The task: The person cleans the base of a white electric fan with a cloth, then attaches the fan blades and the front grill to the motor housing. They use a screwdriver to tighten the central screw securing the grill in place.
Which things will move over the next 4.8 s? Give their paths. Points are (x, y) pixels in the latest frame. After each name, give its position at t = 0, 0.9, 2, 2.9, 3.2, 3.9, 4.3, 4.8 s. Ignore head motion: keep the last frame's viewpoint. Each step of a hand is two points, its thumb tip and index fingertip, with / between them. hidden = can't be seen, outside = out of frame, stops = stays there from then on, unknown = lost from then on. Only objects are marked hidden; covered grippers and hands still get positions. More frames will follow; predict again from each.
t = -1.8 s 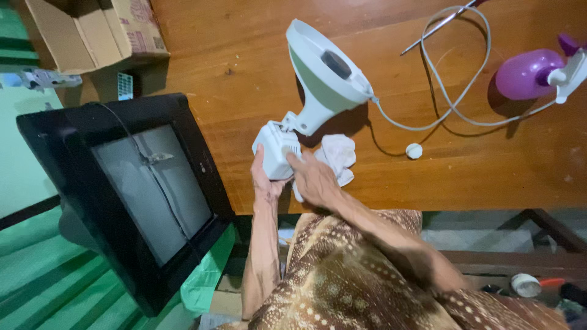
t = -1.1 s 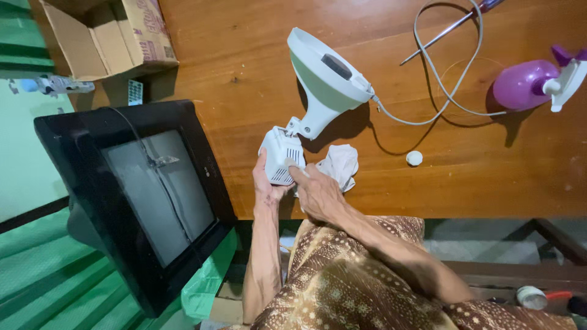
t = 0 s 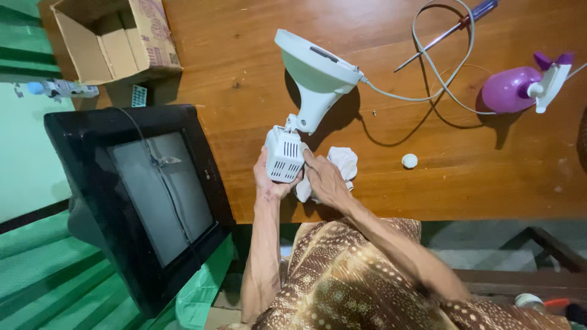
white fan base with motor housing: (306, 108) (310, 87) (314, 83) (315, 86) (315, 86) (311, 96) (314, 104) (319, 99)
white cloth: (337, 170) (349, 162) (344, 168) (337, 167) (351, 156) (354, 169) (358, 160) (341, 168)
left hand: (262, 147)/(284, 142) (272, 137)/(295, 130) (274, 135)/(293, 124) (272, 134)/(296, 124) (273, 136)/(296, 128) (270, 144)/(297, 140) (272, 149)/(300, 147) (266, 145)/(293, 141)
right hand: (311, 168)/(305, 153) (315, 166)/(302, 143) (304, 168)/(293, 144) (312, 192)/(289, 175) (320, 164)/(309, 144) (324, 172)/(319, 149) (322, 151)/(315, 133) (333, 153)/(319, 138)

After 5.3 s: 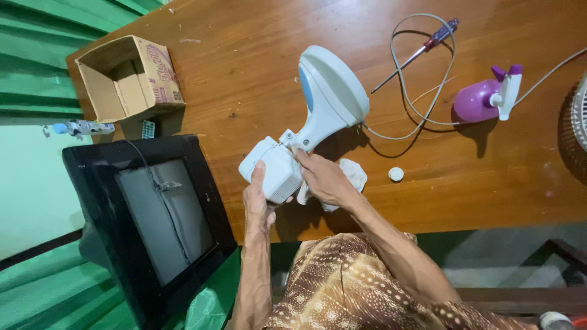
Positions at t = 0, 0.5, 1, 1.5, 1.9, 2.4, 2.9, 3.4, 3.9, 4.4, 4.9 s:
white fan base with motor housing: (311, 131) (309, 129) (310, 128) (313, 130) (310, 127) (318, 129) (319, 127) (312, 129) (318, 123) (320, 133) (329, 135)
white cloth: (343, 181) (342, 173) (344, 166) (327, 176) (341, 163) (346, 165) (356, 154) (336, 172) (337, 181) (339, 180) (333, 181)
left hand: (258, 164)/(274, 165) (256, 165)/(275, 163) (263, 166)/(274, 162) (266, 167)/(266, 161) (265, 164)/(266, 159) (282, 170)/(255, 155) (286, 169)/(247, 150) (289, 156)/(247, 114) (308, 147)/(268, 101) (308, 149)/(262, 109) (319, 178)/(282, 136)
right hand: (305, 169)/(297, 153) (305, 161)/(292, 149) (306, 154)/(295, 142) (316, 157)/(305, 146) (319, 163)/(303, 145) (317, 150)/(305, 135) (315, 142)/(299, 132) (352, 149)/(342, 133) (356, 160)/(348, 143) (358, 160)/(355, 140) (342, 151)/(338, 131)

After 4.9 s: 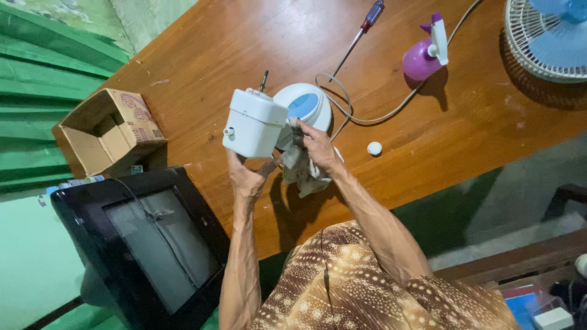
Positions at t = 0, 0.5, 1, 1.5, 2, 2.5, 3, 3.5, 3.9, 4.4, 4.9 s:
white fan base with motor housing: (278, 119) (275, 122) (266, 121) (256, 117) (241, 111) (248, 116) (249, 116) (248, 112) (253, 113) (256, 112) (253, 117)
white cloth: (303, 167) (306, 170) (296, 167) (301, 170) (303, 149) (311, 148) (314, 154) (317, 148) (326, 149) (335, 147) (334, 154)
left hand: (280, 160)/(237, 130) (270, 144)/(272, 146) (262, 136)/(261, 135) (249, 124)/(244, 121) (241, 125)/(233, 119) (233, 125)/(234, 120) (236, 122)/(242, 122) (240, 121)/(241, 119) (257, 116)/(253, 116) (264, 119)/(265, 121) (253, 116)/(246, 116)
right hand: (302, 136)/(296, 120) (303, 132)/(295, 118) (298, 138)/(290, 118) (286, 135)/(278, 116) (262, 137)/(251, 110) (253, 142)/(240, 125) (265, 158)/(257, 133) (274, 143)/(276, 113) (285, 145)/(288, 114) (295, 131)/(300, 108) (292, 153)/(292, 124)

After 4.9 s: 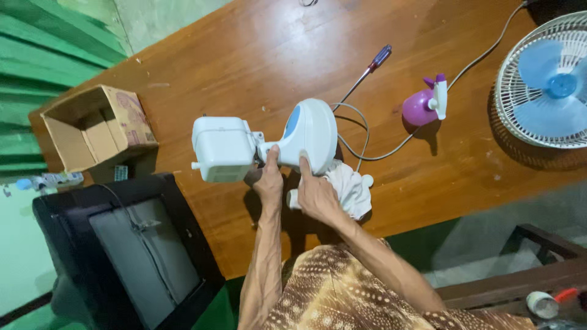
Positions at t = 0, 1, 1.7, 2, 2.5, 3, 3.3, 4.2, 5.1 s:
white fan base with motor housing: (272, 147) (269, 141) (254, 141) (260, 144) (263, 143) (272, 143) (275, 143) (282, 162) (281, 149)
white cloth: (347, 189) (342, 178) (339, 184) (340, 181) (340, 189) (322, 181) (322, 194) (334, 192) (381, 221)
left hand: (273, 146)/(264, 144) (279, 145)/(276, 144) (256, 140)/(249, 139) (261, 143)/(246, 138) (270, 144)/(258, 141) (285, 150)/(268, 147) (288, 157)/(279, 149) (290, 188)/(285, 177) (289, 170)/(276, 160)
right hand: (304, 184)/(307, 154) (301, 171)/(305, 141) (303, 182)/(307, 151) (292, 174)/(298, 143) (306, 186)/(309, 154) (316, 138)/(318, 111) (311, 166)/(313, 141) (321, 165)/(317, 140) (377, 196)/(369, 167)

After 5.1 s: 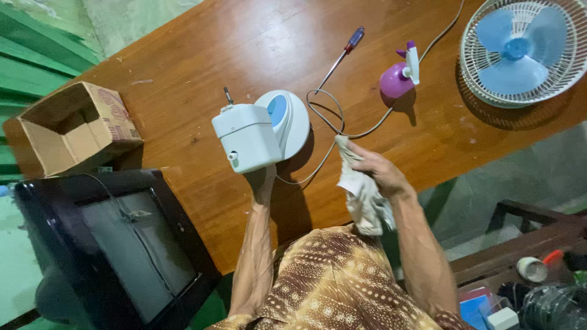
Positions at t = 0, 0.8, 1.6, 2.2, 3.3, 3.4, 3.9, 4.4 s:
white fan base with motor housing: (262, 133) (264, 147) (263, 150) (263, 150) (263, 150) (264, 148) (266, 153) (261, 148)
white cloth: (361, 191) (321, 184) (374, 141) (348, 141) (328, 143) (328, 145) (327, 140) (331, 135)
left hand: (271, 148)/(258, 139) (279, 166)/(270, 159) (359, 126)/(361, 125) (327, 128)/(330, 125) (303, 144)/(301, 145) (299, 145)/(292, 139) (294, 160)/(284, 140) (298, 157)/(287, 131)
right hand: (355, 165)/(346, 142) (310, 151)/(305, 133) (381, 115)/(359, 110) (363, 117)/(352, 121) (325, 124)/(316, 112) (322, 125)/(316, 114) (286, 109)/(285, 106) (286, 112)/(281, 108)

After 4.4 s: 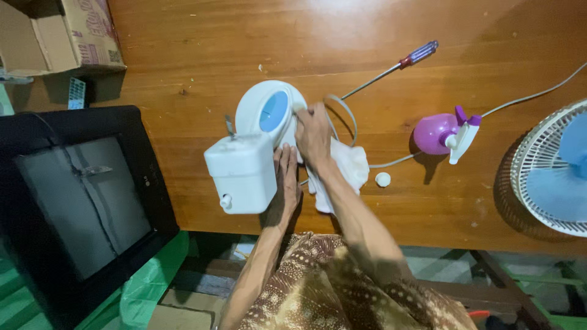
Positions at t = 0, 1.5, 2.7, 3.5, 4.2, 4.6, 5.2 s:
white fan base with motor housing: (257, 147) (253, 145) (250, 139) (252, 141) (250, 138) (249, 133) (248, 124)
white cloth: (341, 171) (345, 179) (348, 187) (341, 174) (327, 173) (332, 167) (309, 178)
left hand: (292, 181)/(291, 149) (274, 158)/(273, 150) (264, 143)/(252, 132) (277, 126)/(275, 131) (274, 127)/(254, 126) (266, 135)/(258, 127) (254, 160)/(251, 163)
right hand: (301, 118)/(297, 111) (294, 153)/(292, 149) (317, 148)/(320, 143) (289, 156)/(287, 147) (308, 105)/(308, 101) (291, 117)/(288, 112) (303, 148)/(303, 139)

